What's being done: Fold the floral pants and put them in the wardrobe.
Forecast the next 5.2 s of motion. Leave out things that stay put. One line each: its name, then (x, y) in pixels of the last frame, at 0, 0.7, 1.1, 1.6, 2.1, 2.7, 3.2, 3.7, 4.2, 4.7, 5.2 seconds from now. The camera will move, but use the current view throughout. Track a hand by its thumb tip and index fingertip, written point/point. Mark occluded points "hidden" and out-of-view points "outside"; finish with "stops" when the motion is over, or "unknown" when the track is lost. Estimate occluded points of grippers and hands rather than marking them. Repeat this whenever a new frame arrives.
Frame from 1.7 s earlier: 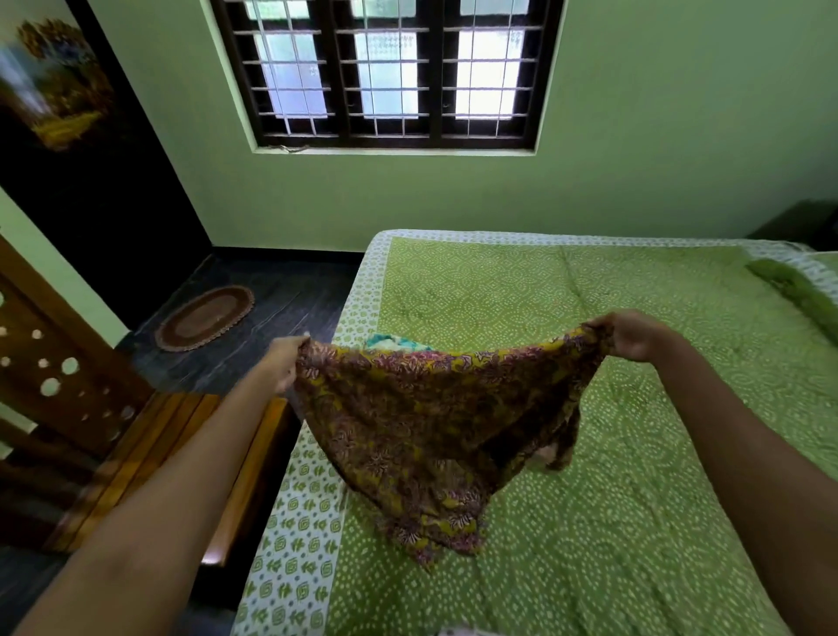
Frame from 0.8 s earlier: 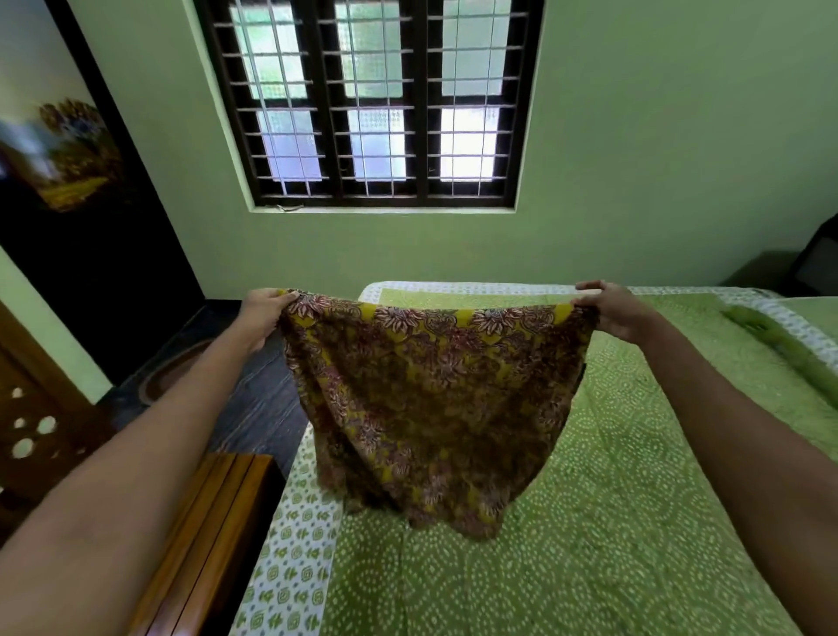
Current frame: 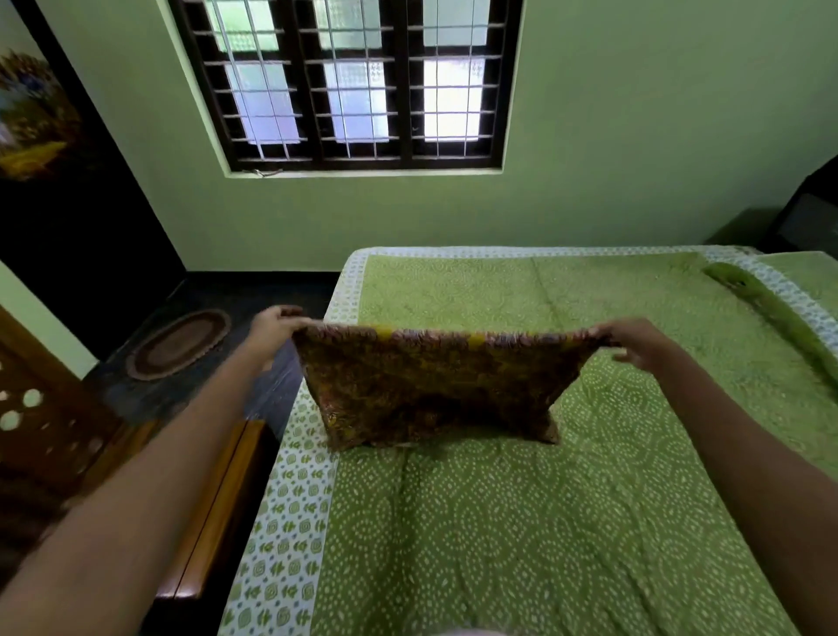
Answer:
yellow and maroon floral garment: (439, 383) (442, 463) (444, 472) (451, 442) (448, 395) (479, 403) (543, 460) (592, 494) (725, 525) (823, 488) outside
left hand: (309, 329)/(301, 320) (398, 455)/(397, 450) (436, 427)/(452, 401) (459, 371)/(456, 371) (417, 297)/(421, 302) (429, 288)/(429, 292) (473, 351)/(473, 350) (552, 379)/(541, 367) (708, 393)/(720, 376) (836, 304)/(823, 301) outside
right hand: (593, 348)/(595, 343) (504, 459)/(501, 441) (451, 432)/(452, 400) (474, 416)/(479, 394) (560, 370)/(552, 352) (572, 362)/(604, 378) (655, 355)/(663, 365) (763, 399)/(771, 404) outside outside outside

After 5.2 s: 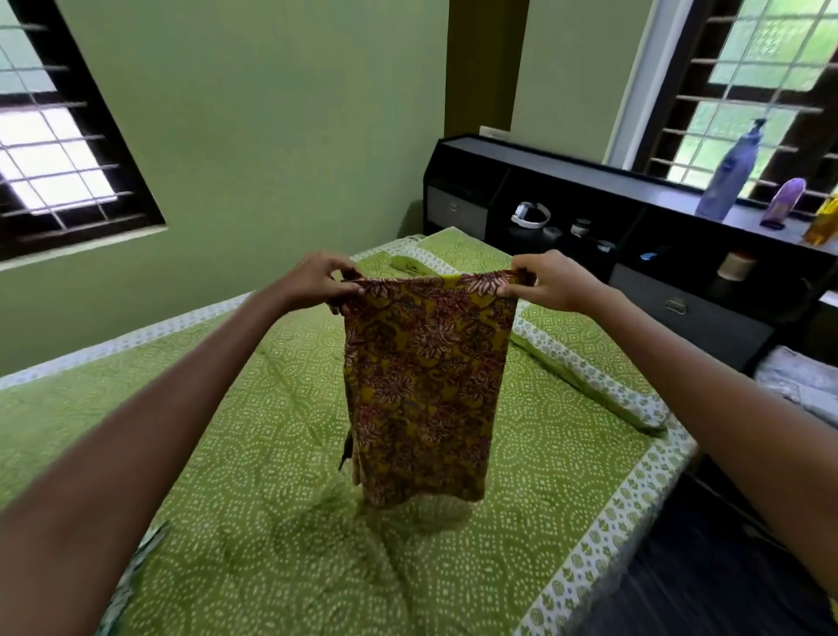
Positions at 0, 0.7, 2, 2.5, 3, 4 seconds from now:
yellow and maroon floral garment: (423, 387) (473, 298) (480, 458) (477, 472) stops
left hand: (361, 291)/(367, 283) (438, 204)/(433, 201) (441, 581)/(437, 579) (476, 510)/(466, 488) (481, 521)/(463, 497) (436, 491)/(429, 483)
right hand: (501, 290)/(521, 287) (533, 212)/(544, 208) (548, 592)/(546, 595) (483, 529)/(482, 507) (474, 451)/(485, 427) (464, 512)/(493, 507)

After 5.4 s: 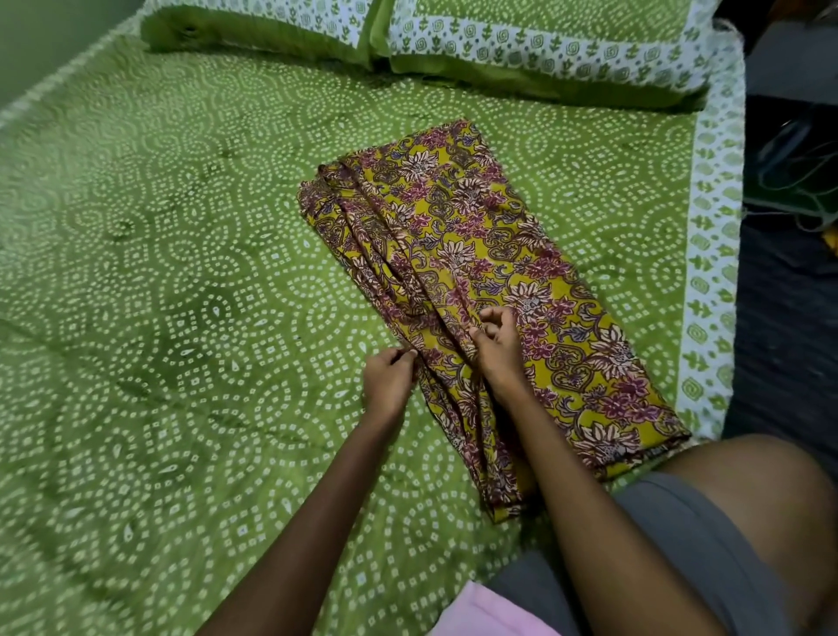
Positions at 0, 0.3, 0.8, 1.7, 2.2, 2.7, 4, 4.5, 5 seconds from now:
left hand: (410, 355)/(421, 362) (428, 349)/(439, 356) (420, 341)/(433, 342) (441, 317)/(446, 336) (384, 284)/(387, 289) (312, 255)/(327, 255) (179, 337)/(176, 344) (148, 309)/(149, 317) (264, 348)/(221, 336)
right hand: (475, 330)/(477, 319) (446, 348)/(443, 347) (466, 329)/(462, 332) (471, 332)/(468, 326) (451, 348)/(453, 340) (452, 348)/(453, 342) (434, 370)/(448, 359) (433, 368)/(449, 357) (474, 338)/(483, 313)

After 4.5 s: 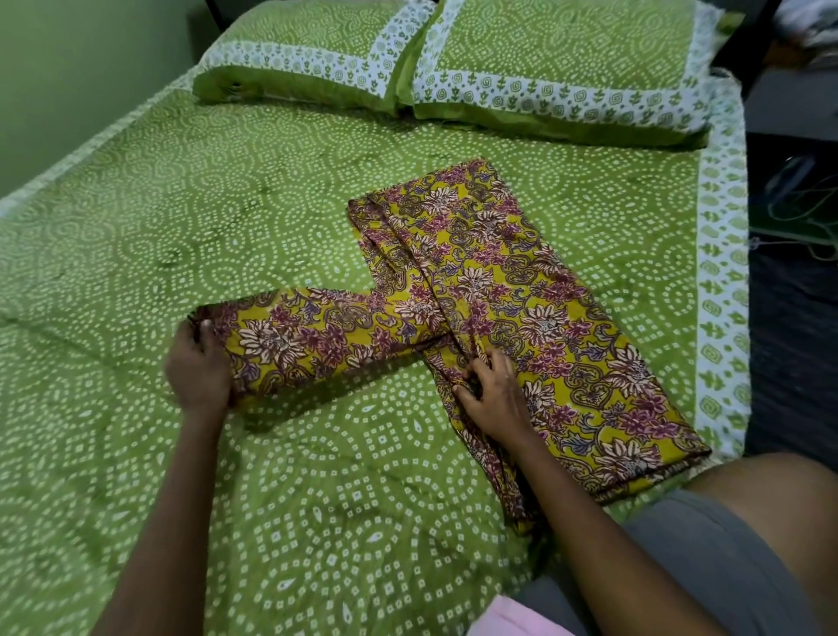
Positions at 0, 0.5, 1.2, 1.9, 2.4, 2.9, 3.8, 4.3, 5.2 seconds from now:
left hand: (200, 326)/(198, 334) (299, 364)/(260, 353) (462, 367)/(450, 371) (363, 316)/(363, 327) (559, 309)/(551, 288) (441, 302)/(414, 299) (364, 272)/(359, 286) unknown
right hand: (455, 385)/(470, 375) (494, 357)/(503, 334) stops

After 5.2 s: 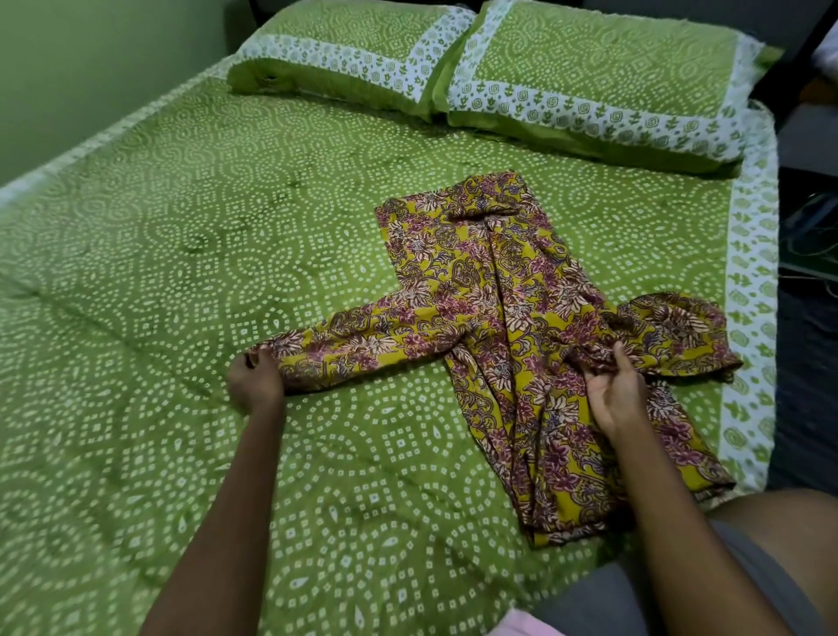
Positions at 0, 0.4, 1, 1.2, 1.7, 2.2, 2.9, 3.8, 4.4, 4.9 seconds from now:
left hand: (264, 347)/(265, 356) (298, 342)/(282, 361) (304, 356)/(261, 349) (295, 365)/(280, 349) (303, 388)/(297, 351) (278, 314)/(281, 366) (284, 364)/(270, 368) (263, 372)/(233, 369) (467, 455)/(459, 456) (542, 491)/(536, 504)
right hand: (616, 348)/(601, 349) (589, 306)/(584, 325) (381, 347)/(387, 354) (377, 382)/(376, 370) (323, 379)/(295, 352) (335, 420)/(300, 399) (457, 371)/(476, 356) (524, 375)/(531, 364) (529, 457)/(528, 418) (661, 489)/(652, 465)

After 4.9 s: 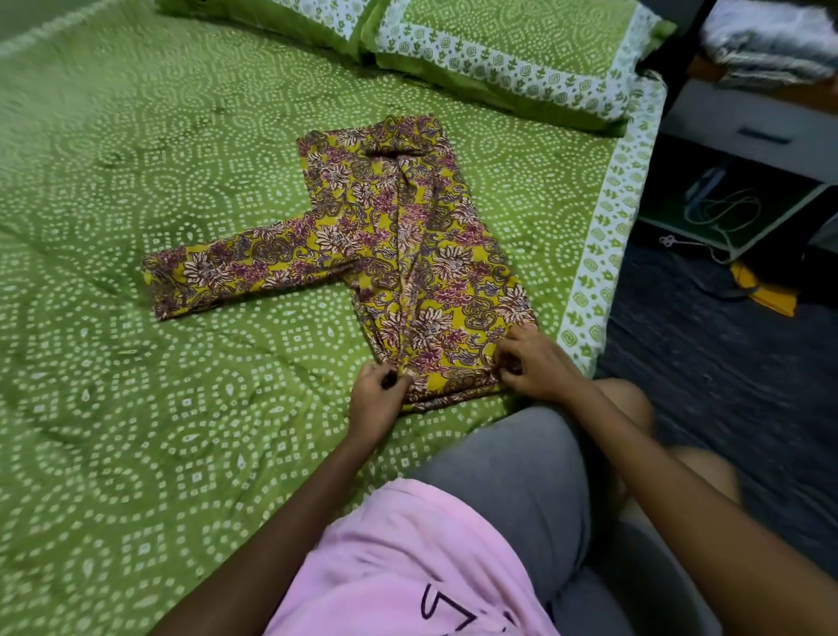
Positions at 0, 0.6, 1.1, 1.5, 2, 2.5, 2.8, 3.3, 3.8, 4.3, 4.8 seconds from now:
left hand: (408, 372)/(404, 384) (418, 396)/(411, 425) (435, 354)/(412, 349) (393, 275)/(388, 281) (385, 259)/(363, 231) (393, 207)/(371, 175) (342, 176)/(338, 186) (370, 136)/(372, 141) (330, 139)/(327, 144) (341, 176)/(318, 175) (382, 261)/(363, 221)
right hand: (504, 373)/(502, 357) (566, 353)/(558, 350) (481, 340)/(482, 342) (399, 288)/(415, 287) (370, 338)/(381, 300) (407, 257)/(404, 245) (378, 213)/(388, 190) (378, 219)/(382, 202) (376, 209)/(379, 192) (376, 231)/(380, 211) (383, 342)/(372, 313)

